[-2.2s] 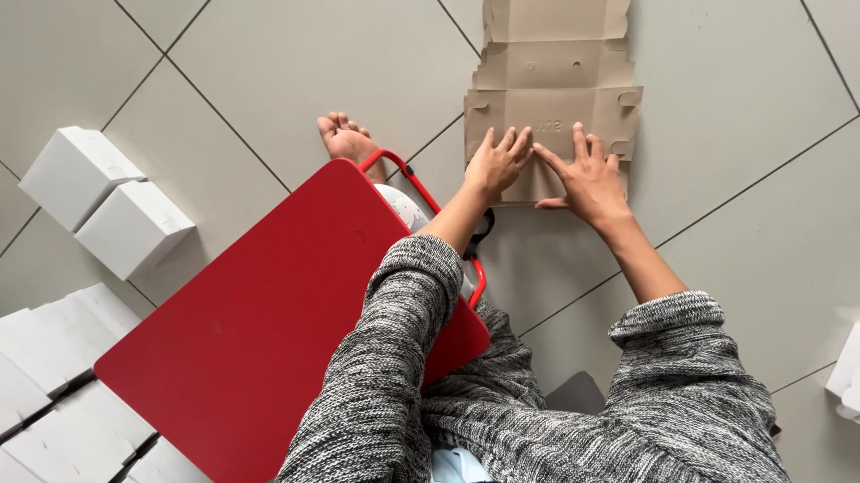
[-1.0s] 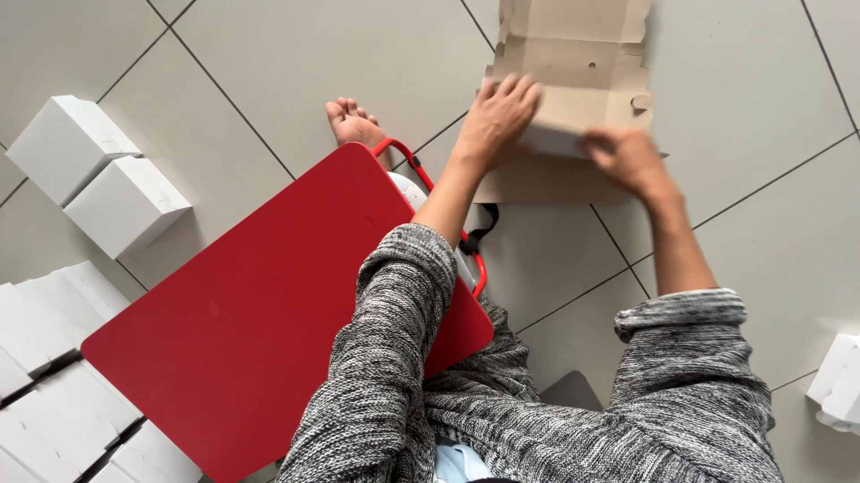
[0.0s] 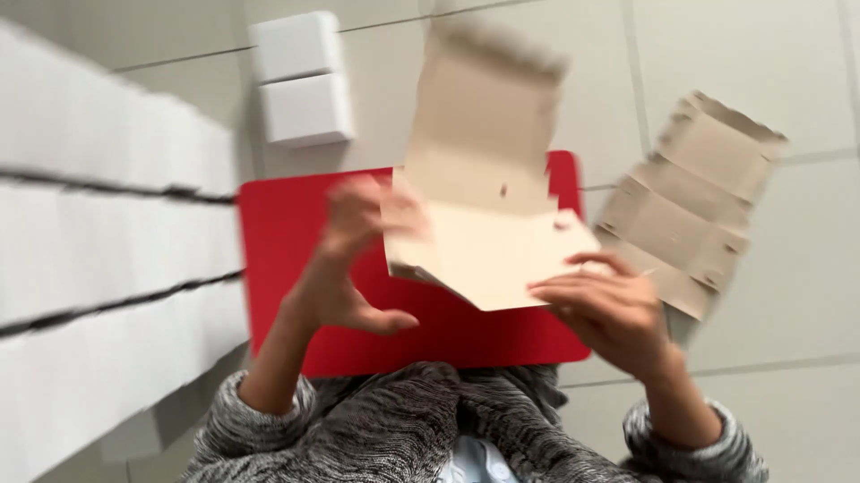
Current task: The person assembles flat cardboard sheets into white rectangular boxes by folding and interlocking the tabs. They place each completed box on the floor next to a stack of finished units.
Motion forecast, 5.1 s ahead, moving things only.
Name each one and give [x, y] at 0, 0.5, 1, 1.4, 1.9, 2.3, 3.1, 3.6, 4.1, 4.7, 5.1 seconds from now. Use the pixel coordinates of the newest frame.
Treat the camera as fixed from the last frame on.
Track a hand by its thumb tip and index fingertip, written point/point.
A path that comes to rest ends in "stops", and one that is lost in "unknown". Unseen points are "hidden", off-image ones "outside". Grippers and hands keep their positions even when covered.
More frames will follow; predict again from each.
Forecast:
white cardboard box folded from a flat sheet: [481, 188] [407, 235] [405, 235] [417, 251] [416, 268] [418, 256] [417, 267] [421, 265] [421, 267] [364, 248] [347, 255]
left hand: [416, 326]/[420, 234] [382, 320]/[359, 287] [411, 317]/[420, 282] [382, 385]/[382, 325] [353, 324]/[338, 318] [413, 290]/[403, 248] [399, 274]/[394, 234] [379, 240]/[361, 201] [376, 221]/[382, 209] [373, 274]/[383, 260] [406, 292]/[393, 295]
right hand: [546, 304]/[536, 301] [419, 304]/[413, 280] [412, 307]/[407, 269] [468, 364]/[458, 309] [502, 303]/[515, 277] [424, 292]/[412, 256] [398, 217]/[422, 177] [456, 235]/[464, 198] [465, 230]/[469, 181] [440, 265]/[444, 265] [426, 282]/[427, 288]

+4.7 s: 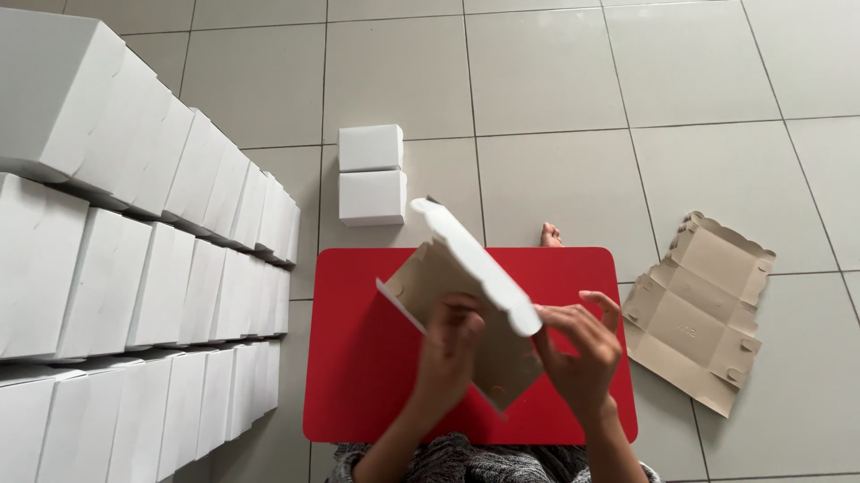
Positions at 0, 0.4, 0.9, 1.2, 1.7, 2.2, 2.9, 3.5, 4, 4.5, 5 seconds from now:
white cardboard box folded from a flat sheet: [464, 298] [459, 299] [433, 296] [431, 295] [423, 298] [424, 280] [486, 310] [479, 280] [478, 284] [477, 288] [471, 310]
left hand: [476, 318]/[477, 310] [507, 334]/[492, 338] [488, 338]/[497, 329] [484, 339]/[492, 320] [479, 334]/[484, 329] [493, 332]/[493, 312] [411, 361]/[419, 371] [496, 354]/[471, 329] [496, 360]/[496, 319] [498, 361]/[507, 333] [479, 347]/[468, 317]
right hand: [527, 317]/[533, 316] [527, 326]/[529, 329] [506, 333]/[508, 342] [500, 332]/[505, 340] [495, 336]/[504, 337] [485, 340]/[497, 329] [570, 274]/[564, 273] [518, 324]/[517, 331] [506, 321]/[511, 332] [502, 331]/[508, 343] [515, 328]/[516, 340]

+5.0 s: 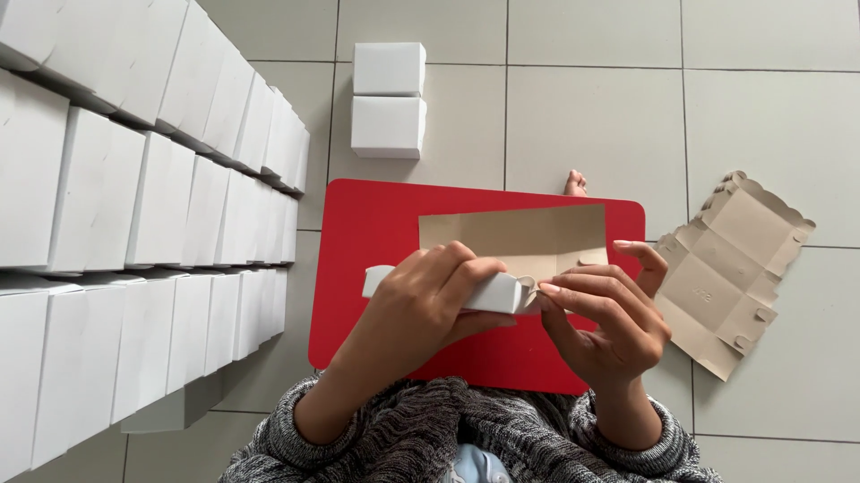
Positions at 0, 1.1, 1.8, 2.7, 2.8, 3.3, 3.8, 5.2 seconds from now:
white cardboard box folded from a flat sheet: [497, 262] [465, 214] [461, 218] [435, 233] [443, 235] [443, 232] [448, 234] [435, 243]
left hand: [501, 302]/[492, 269] [476, 312]/[474, 261] [483, 294]/[494, 264] [460, 285]/[468, 288] [463, 278]/[474, 276] [480, 292]/[484, 284] [498, 311]/[500, 287] [471, 284]/[476, 280]
right hand: [545, 286]/[544, 299] [501, 289]/[501, 251] [586, 190]/[592, 169] [506, 297]/[515, 305] [498, 307]/[508, 309] [496, 297]/[505, 311] [492, 289]/[499, 289] [500, 286]/[501, 288]

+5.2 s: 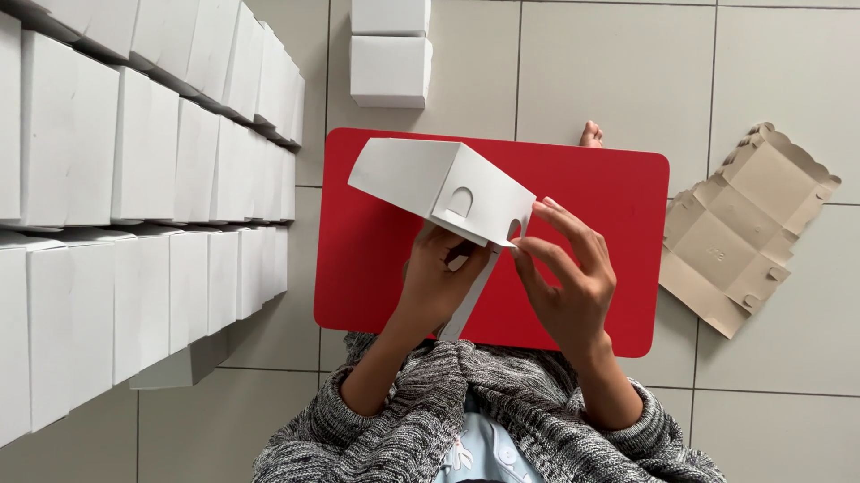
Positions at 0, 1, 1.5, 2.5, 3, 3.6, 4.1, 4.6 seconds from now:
white cardboard box folded from a flat sheet: [446, 199] [435, 197] [487, 262] [491, 229] [513, 231] [488, 240] [472, 235] [475, 233]
left hand: [484, 243]/[489, 238] [499, 263]/[504, 234] [494, 324]/[522, 281] [514, 231]/[522, 226] [490, 208]/[494, 220] [506, 243]/[508, 232] [501, 228]/[509, 214] [500, 232]/[515, 218]
right hand: [516, 245]/[517, 247] [604, 275]/[532, 205] [615, 277]/[546, 202] [574, 260]/[564, 208] [625, 220]/[610, 176] [500, 247]/[532, 220] [507, 217]/[517, 231] [503, 225]/[506, 229]

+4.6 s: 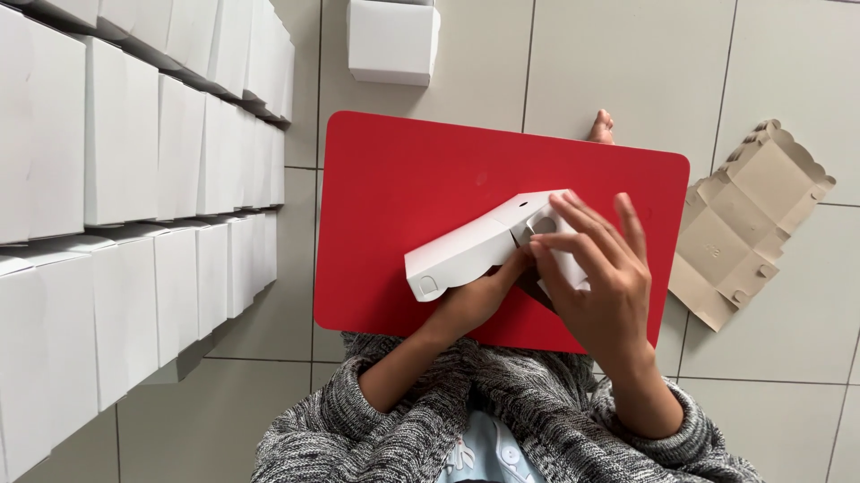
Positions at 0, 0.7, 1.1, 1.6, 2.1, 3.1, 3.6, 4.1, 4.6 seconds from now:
white cardboard box folded from a flat sheet: [500, 244] [514, 247] [527, 241] [535, 225] [534, 228] [538, 207] [508, 275] [537, 283] [524, 257]
left hand: [527, 243]/[537, 224] [570, 301]/[572, 273] [557, 288]/[561, 265] [555, 281]/[551, 246] [555, 261]/[545, 231] [551, 316]/[545, 241] [401, 236]/[429, 222] [521, 262]/[513, 201] [502, 249]/[511, 197]
right hand: [538, 242]/[541, 247] [557, 250]/[570, 211] [565, 295]/[587, 244] [589, 272]/[595, 277] [585, 266]/[583, 269] [561, 259]/[580, 229] [604, 220]/[595, 223] [580, 267]/[598, 202] [531, 333]/[532, 276]

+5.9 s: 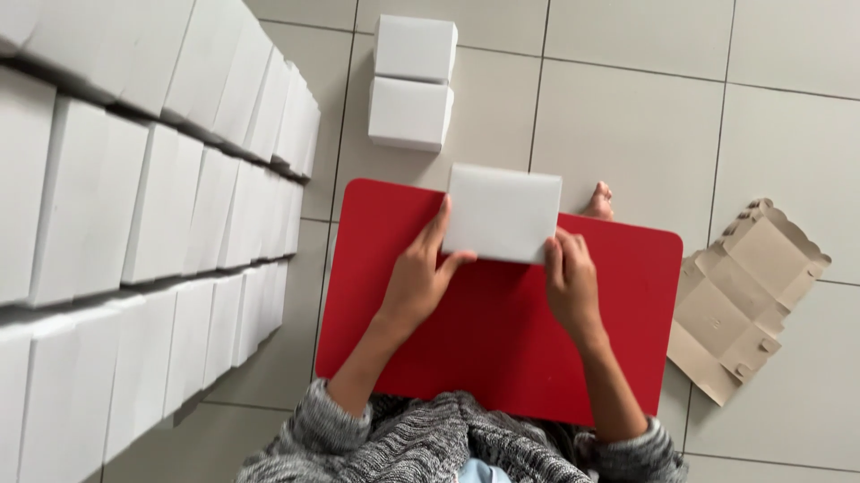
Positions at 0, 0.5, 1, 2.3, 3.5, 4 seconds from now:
white cardboard box folded from a flat sheet: [501, 215] [526, 49] [507, 71] [501, 68] [502, 63] [509, 61]
left hand: [475, 255]/[447, 198] [503, 84]/[486, 42] [482, 125]/[476, 75] [423, 62]/[380, 32] [447, 97]/[424, 41] [436, 97]/[369, 51]
right hand: [551, 239]/[546, 231] [563, 68]/[557, 79] [536, 93]/[541, 83] [537, 88]/[536, 78] [537, 87]/[539, 72] [546, 85]/[546, 67]

